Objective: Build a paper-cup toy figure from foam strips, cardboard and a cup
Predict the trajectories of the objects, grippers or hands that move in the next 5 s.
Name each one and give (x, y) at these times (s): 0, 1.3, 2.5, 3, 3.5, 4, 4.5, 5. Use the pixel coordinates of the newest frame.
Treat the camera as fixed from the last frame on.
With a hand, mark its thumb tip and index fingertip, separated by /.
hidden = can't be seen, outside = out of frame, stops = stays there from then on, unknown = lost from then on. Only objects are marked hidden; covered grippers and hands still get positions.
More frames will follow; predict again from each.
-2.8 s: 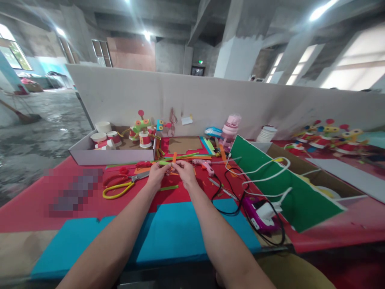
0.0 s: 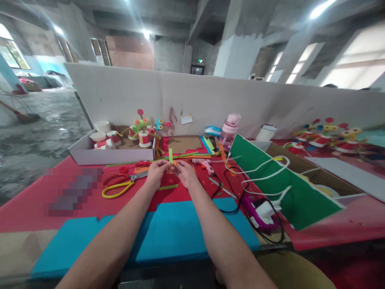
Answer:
right hand: (173, 162)/(174, 162) (173, 161)/(173, 163) (172, 162)/(174, 163) (172, 163)/(173, 163) (172, 162)/(175, 163) (171, 162)/(175, 164) (172, 161)/(175, 164) (184, 157)/(184, 160)

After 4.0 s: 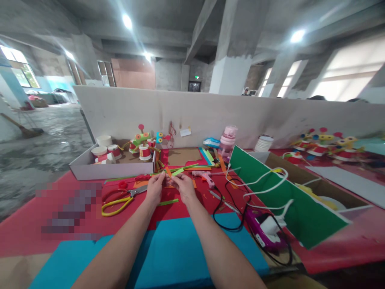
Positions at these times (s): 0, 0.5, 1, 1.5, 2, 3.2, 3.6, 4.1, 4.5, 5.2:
left hand: (167, 172)/(169, 176) (169, 173)/(169, 178) (171, 175)/(168, 178) (171, 176)/(170, 179) (171, 177)/(170, 180) (172, 177)/(170, 179) (172, 177)/(171, 178) (174, 177)/(173, 177) (172, 176)/(170, 180) (167, 171)/(166, 178)
right hand: (171, 176)/(175, 177) (172, 175)/(175, 177) (184, 170)/(184, 173) (172, 177)/(174, 179) (172, 177)/(174, 177) (172, 176)/(173, 176) (171, 176)/(172, 176) (174, 173)/(175, 174) (171, 175)/(171, 176) (174, 174)/(175, 176)

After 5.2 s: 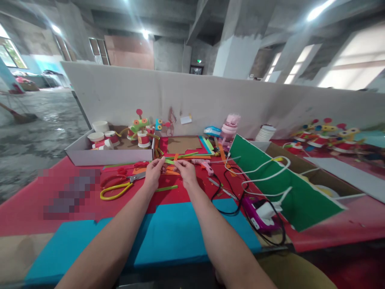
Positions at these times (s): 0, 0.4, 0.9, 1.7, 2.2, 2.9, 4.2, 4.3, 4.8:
left hand: (166, 158)/(166, 165) (168, 160)/(167, 164) (169, 160)/(169, 164) stops

